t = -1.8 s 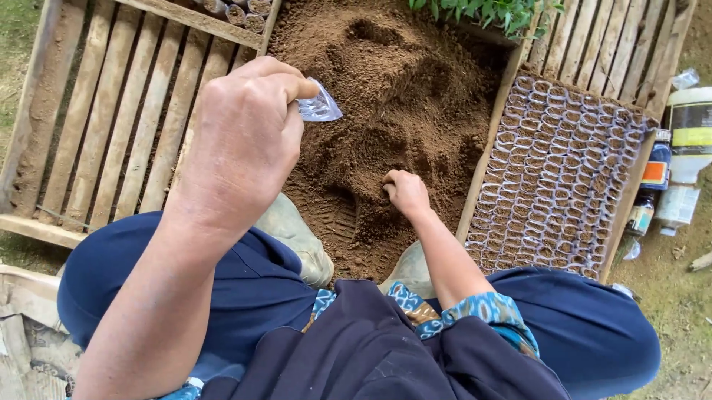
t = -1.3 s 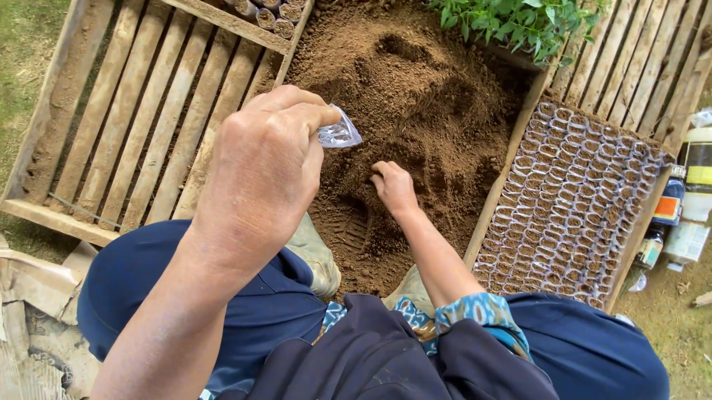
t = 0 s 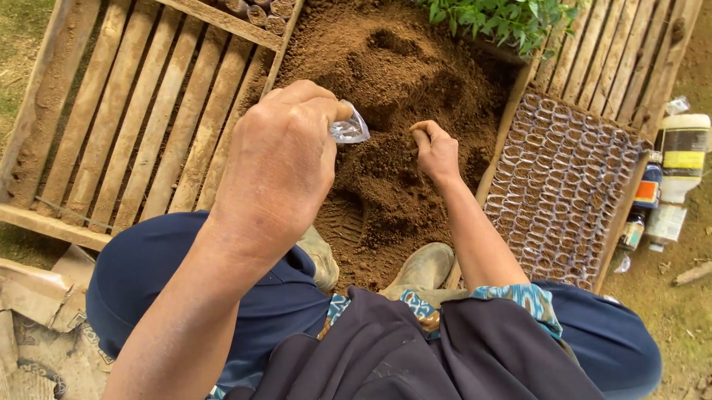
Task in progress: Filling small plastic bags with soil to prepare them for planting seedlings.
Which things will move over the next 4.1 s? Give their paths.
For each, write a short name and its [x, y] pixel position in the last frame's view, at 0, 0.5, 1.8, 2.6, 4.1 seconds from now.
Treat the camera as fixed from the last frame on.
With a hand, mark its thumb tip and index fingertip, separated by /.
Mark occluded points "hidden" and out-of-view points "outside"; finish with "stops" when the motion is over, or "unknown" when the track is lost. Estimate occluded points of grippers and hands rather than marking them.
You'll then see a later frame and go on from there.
small clear plastic bag: [349, 127] [355, 138] [369, 144] [369, 144] [368, 150]
left hand: [325, 124]/[346, 108] [333, 136]/[353, 117] [342, 140]/[369, 128] [346, 142]/[367, 126] [344, 146]/[366, 132]
right hand: [417, 131]/[410, 133] [359, 213]/[342, 212] [459, 114]/[455, 98] [404, 179]/[385, 169] [400, 186]/[390, 179]

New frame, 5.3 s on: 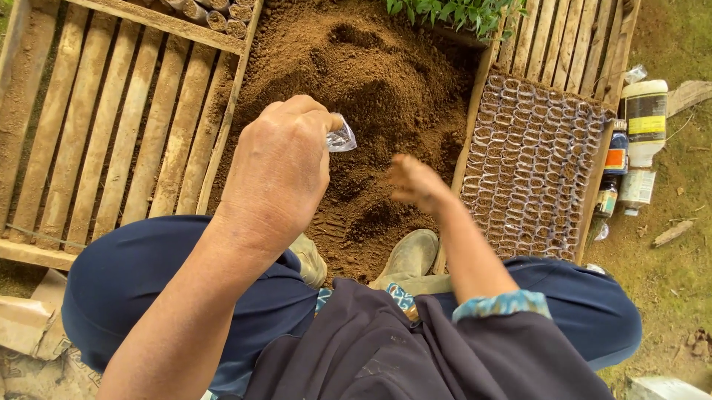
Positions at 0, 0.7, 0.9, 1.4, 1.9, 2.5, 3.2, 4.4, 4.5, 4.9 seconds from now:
small clear plastic bag: [342, 137] [330, 134] [334, 135] [330, 145] [331, 147] [343, 150] [335, 149] [325, 145] stops
left hand: [316, 134]/[338, 122] [306, 140]/[325, 119] [309, 139]/[331, 121] [307, 145]/[329, 130] [312, 153]/[329, 132] [318, 153]/[340, 138] [308, 150]/[334, 135] [299, 147]/[323, 132] stops
right hand: [398, 160]/[389, 160] [390, 133]/[378, 147] [383, 109]/[374, 122] [397, 90]/[394, 75] [452, 172]/[444, 163] [398, 101]/[402, 101] [381, 135]/[385, 120] [442, 160]/[446, 154] [434, 149]/[439, 144] [412, 134]/[413, 127]

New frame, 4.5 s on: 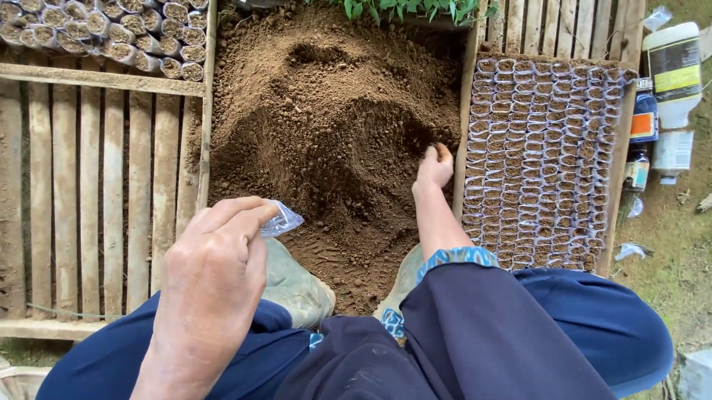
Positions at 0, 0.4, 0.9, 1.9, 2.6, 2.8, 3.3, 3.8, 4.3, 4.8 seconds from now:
small clear plastic bag: [281, 220] [282, 221] [283, 222] [284, 223] [281, 223] [282, 225] [299, 235] [281, 237] stops
left hand: [255, 230]/[278, 205] [253, 231]/[276, 206] [255, 234]/[280, 207] [253, 235]/[281, 209] [256, 231]/[279, 209] [260, 231]/[280, 208] [276, 259]/[294, 220] [257, 247]/[275, 220] [259, 253]/[284, 225] [261, 248]/[284, 222]
right hand: [432, 150]/[437, 143] [403, 142]/[403, 134] [421, 139]/[419, 132] [395, 155]/[397, 150] [396, 157]/[400, 152] [413, 154]/[411, 150] [277, 4]/[275, 18] [441, 116]/[443, 104] [394, 181]/[393, 175] [362, 146]/[368, 139]

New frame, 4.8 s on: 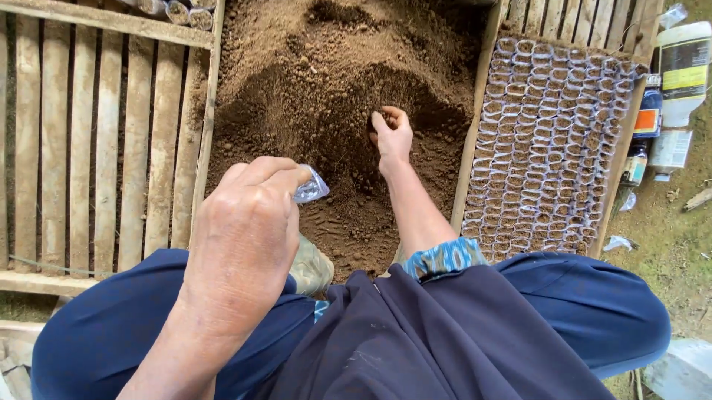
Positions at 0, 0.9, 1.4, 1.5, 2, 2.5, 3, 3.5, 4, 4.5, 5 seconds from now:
small clear plastic bag: [311, 187] [310, 186] [287, 174] [259, 162] [229, 153] [226, 152] [242, 155] [251, 163] [248, 164] [258, 166] [260, 170]
left hand: [286, 197]/[310, 172] [287, 191]/[309, 168] [255, 178]/[285, 157] [228, 170]/[255, 145] [193, 164]/[223, 135] [196, 165]/[219, 131] [204, 165]/[236, 138] [217, 171]/[244, 145] [221, 168]/[247, 150] [227, 173]/[250, 147] [230, 176]/[258, 153]
right hand: [375, 115]/[381, 109] [372, 172]/[376, 181] [359, 166]/[357, 167] [359, 173]/[354, 173] [287, 8]/outside [320, 78]/[307, 77] [299, 108]/[297, 107] [338, 173]/[326, 181] [316, 132]/[308, 137] [351, 148]/[347, 147] [354, 164]/[352, 166]

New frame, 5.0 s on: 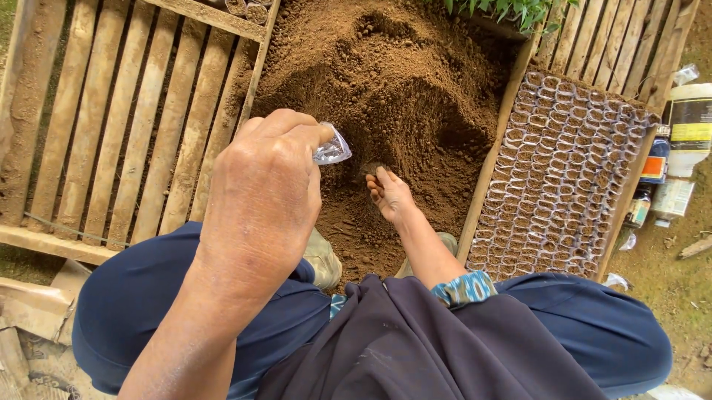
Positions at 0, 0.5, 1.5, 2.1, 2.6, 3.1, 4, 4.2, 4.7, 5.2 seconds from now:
small clear plastic bag: [332, 148] [333, 149] [342, 143] [348, 145] [348, 143] [348, 142] [344, 143] [346, 141] [343, 142] [339, 144]
left hand: [305, 148]/[332, 132] [307, 150]/[334, 133] [315, 141]/[342, 127] [321, 147]/[347, 131] [324, 143]/[347, 131] [325, 142]/[347, 128] [323, 142]/[344, 128] [324, 141]/[346, 125] [322, 141]/[342, 125] [317, 145]/[337, 127]
right hand: [378, 168]/[375, 170] [368, 149]/[365, 154] [464, 161]/[463, 157] [428, 153]/[429, 151] [489, 24]/[490, 6] [365, 122]/[369, 91] [403, 101]/[398, 99] [361, 141]/[359, 136] [385, 114]/[387, 112] [387, 123]/[384, 116]

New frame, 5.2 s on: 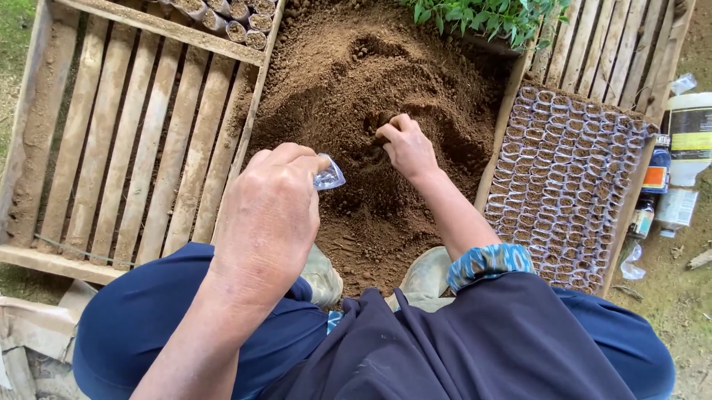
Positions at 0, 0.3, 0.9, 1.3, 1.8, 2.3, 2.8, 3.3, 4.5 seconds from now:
small clear plastic bag: [328, 176] [331, 176] [315, 165] [299, 155] [320, 166] [326, 171] [328, 167] [331, 172] [330, 179]
left hand: [308, 177]/[326, 160] [311, 177]/[332, 162] [288, 164]/[314, 149] [271, 163]/[299, 143] [294, 170]/[322, 155] [301, 171]/[325, 157] [306, 173]/[325, 154] [307, 171]/[331, 158] [307, 176]/[329, 162]
right hand: [383, 144]/[380, 137] [390, 146]/[383, 132] [399, 49]/[390, 49] unknown

